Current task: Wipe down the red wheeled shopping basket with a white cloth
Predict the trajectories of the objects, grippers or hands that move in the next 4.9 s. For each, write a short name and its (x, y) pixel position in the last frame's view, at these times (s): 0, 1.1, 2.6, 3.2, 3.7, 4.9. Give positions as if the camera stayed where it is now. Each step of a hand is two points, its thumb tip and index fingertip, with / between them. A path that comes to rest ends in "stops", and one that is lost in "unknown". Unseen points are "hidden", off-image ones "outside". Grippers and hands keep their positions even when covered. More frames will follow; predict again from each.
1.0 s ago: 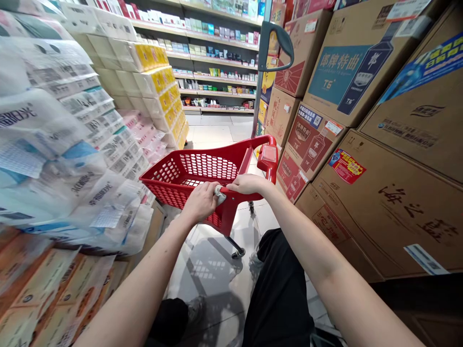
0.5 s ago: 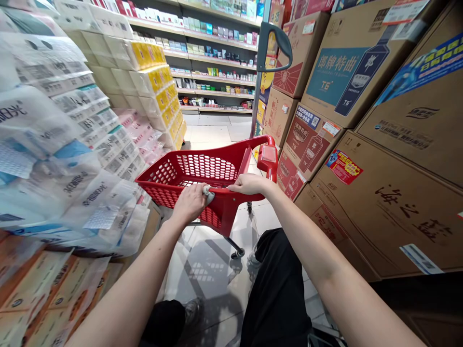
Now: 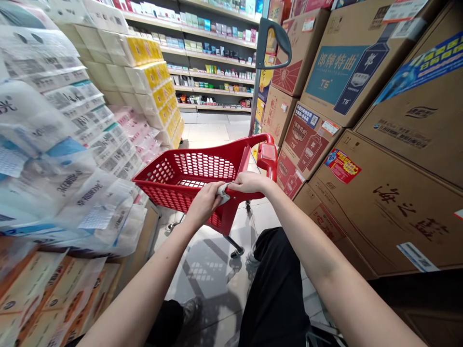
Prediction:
white cloth: (222, 194) (210, 192) (229, 191) (206, 194) (195, 199) (207, 196)
left hand: (223, 197)/(227, 186) (210, 192)/(212, 184) (230, 191)/(230, 185) (205, 196)/(204, 190) (195, 198)/(193, 194) (207, 194)/(202, 193)
right hand: (227, 188)/(242, 194) (226, 191)/(241, 191) (237, 181)/(244, 187) (244, 181)/(253, 186) (244, 176)/(250, 181) (231, 176)/(236, 179)

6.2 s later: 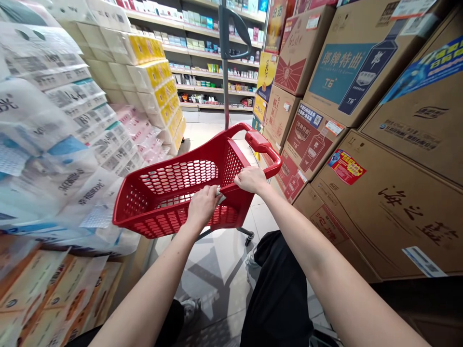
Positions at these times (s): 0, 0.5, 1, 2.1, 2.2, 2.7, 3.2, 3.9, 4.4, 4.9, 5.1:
white cloth: (219, 196) (183, 206) (212, 195) (201, 194) (199, 194) (212, 193) (219, 195) (220, 197) (176, 202) (208, 200) (191, 205)
left hand: (220, 195)/(216, 191) (186, 205)/(179, 200) (211, 200)/(209, 195) (200, 199)/(199, 194) (200, 199)/(199, 194) (211, 198)/(211, 192) (216, 201)/(220, 192) (217, 202)/(221, 193) (175, 206)/(177, 198) (206, 198)/(209, 190) (189, 201)/(192, 195)

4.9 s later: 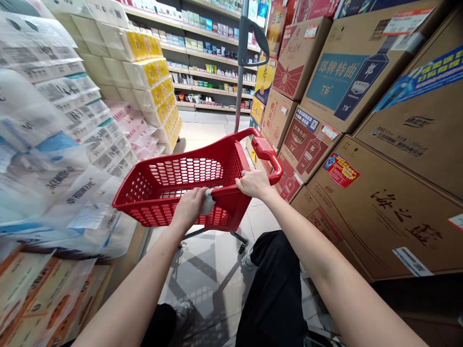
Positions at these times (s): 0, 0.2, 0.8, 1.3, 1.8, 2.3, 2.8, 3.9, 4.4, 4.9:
red wheeled shopping basket: (198, 182) (198, 183) (201, 182) (203, 184) (204, 183) (205, 182) (207, 183) (213, 183) (211, 181) (206, 183)
white cloth: (207, 201) (189, 206) (204, 205) (173, 219) (180, 219) (185, 217) hidden (174, 226) (192, 217) (188, 220)
left hand: (205, 199)/(208, 191) (187, 202)/(190, 196) (199, 202)/(199, 198) (166, 215)/(168, 207) (177, 211)/(177, 205) (181, 210)/(184, 202) unknown
right hand: (236, 179)/(244, 184) (237, 179)/(245, 183) (235, 180)/(242, 185) (234, 181)/(244, 186) (236, 181)/(243, 186) (237, 180)/(245, 185) (240, 179)/(248, 183) (225, 193)/(240, 192) (219, 194)/(235, 193) (214, 195)/(231, 196)

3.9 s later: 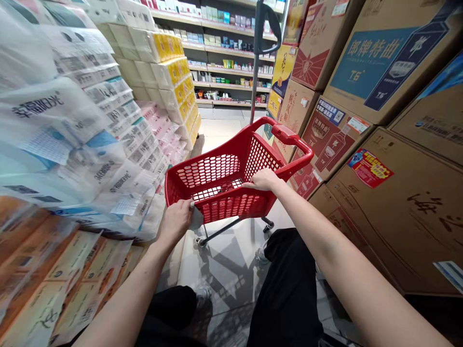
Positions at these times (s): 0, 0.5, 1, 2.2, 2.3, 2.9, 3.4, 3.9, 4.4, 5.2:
red wheeled shopping basket: (230, 176) (228, 175) (224, 176) (222, 179) (221, 179) (220, 179) (218, 180) (215, 179) stops
white cloth: (195, 216) (211, 208) (207, 211) (216, 208) (216, 208) (221, 206) (218, 209) (220, 208) stops
left hand: (192, 208)/(192, 203) (211, 201)/(209, 196) (205, 201)/(203, 198) (209, 203)/(206, 196) (208, 202)/(206, 196) (216, 202)/(212, 190) (214, 205)/(211, 192) (218, 204)/(208, 192) (224, 203)/(212, 188) (220, 207)/(213, 189)
right hand: (242, 187)/(257, 186) (236, 187)/(251, 187) (231, 189)/(247, 190) (229, 191)/(245, 191) (229, 191)/(245, 191) (228, 191)/(244, 191) (224, 193)/(240, 192) (221, 193)/(238, 192) (219, 194)/(236, 192) (218, 195)/(235, 193)

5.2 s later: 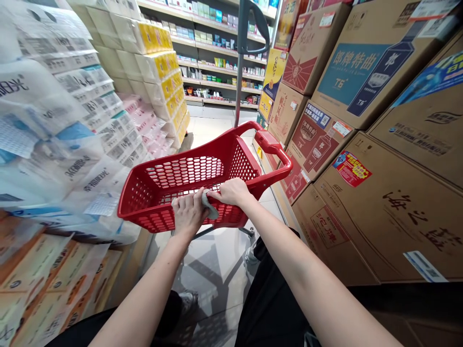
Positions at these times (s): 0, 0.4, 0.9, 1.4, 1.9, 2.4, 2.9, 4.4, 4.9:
white cloth: (208, 204) (213, 206) (210, 206) (202, 204) (204, 206) (193, 209) (208, 205) (186, 213) (172, 218)
left hand: (208, 207)/(201, 188) (211, 202)/(200, 188) (204, 200)/(202, 192) (193, 205)/(201, 191) (200, 200)/(195, 198) (186, 207)/(196, 195) (205, 198)/(197, 201) (179, 213)/(181, 202) (168, 215)/(171, 205)

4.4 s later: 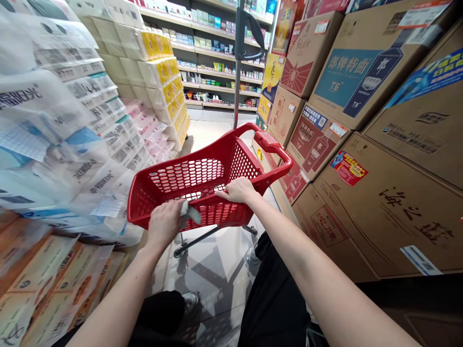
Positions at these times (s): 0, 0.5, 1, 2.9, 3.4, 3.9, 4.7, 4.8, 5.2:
red wheeled shopping basket: (205, 180) (205, 181) (204, 180) (207, 186) (204, 186) (207, 188) (216, 180) stops
white cloth: (190, 212) (176, 217) (194, 213) (168, 234) (153, 239) (172, 239) (191, 228) (193, 226) (194, 223)
left hand: (183, 212)/(185, 202) (173, 215)/(175, 205) (189, 210)/(196, 200) (166, 226)/(168, 222) (151, 232)/(152, 230) (175, 229)/(163, 236) (195, 217)/(187, 219) (198, 216)/(188, 218) (199, 211)/(191, 217)
right hand: (214, 194)/(231, 193) (214, 194)/(230, 194) (218, 190)/(230, 194) (221, 192)/(234, 196) (221, 189)/(232, 192) (229, 185)/(239, 188) (225, 186)/(230, 191) stops

